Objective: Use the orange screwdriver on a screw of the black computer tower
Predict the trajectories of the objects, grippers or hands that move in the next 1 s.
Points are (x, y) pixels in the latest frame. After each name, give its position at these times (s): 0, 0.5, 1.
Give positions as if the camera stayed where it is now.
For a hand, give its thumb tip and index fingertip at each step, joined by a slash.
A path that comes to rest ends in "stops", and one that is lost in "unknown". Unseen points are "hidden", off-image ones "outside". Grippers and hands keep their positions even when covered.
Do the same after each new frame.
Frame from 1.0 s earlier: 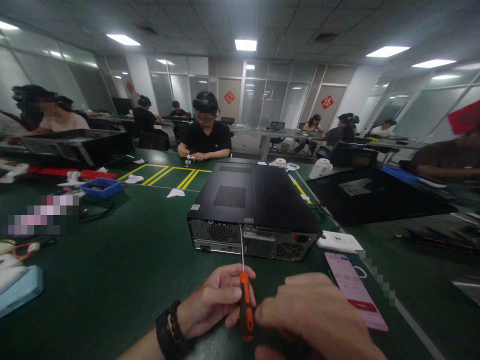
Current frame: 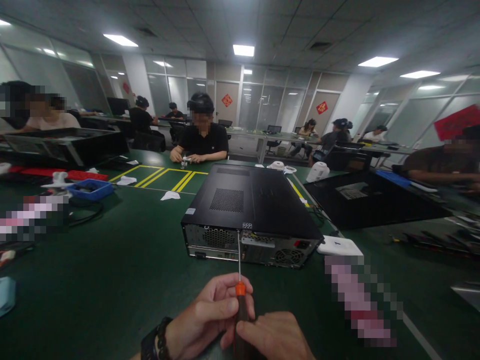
right hand: outside/(236, 340) outside/(227, 333) outside/(249, 341)

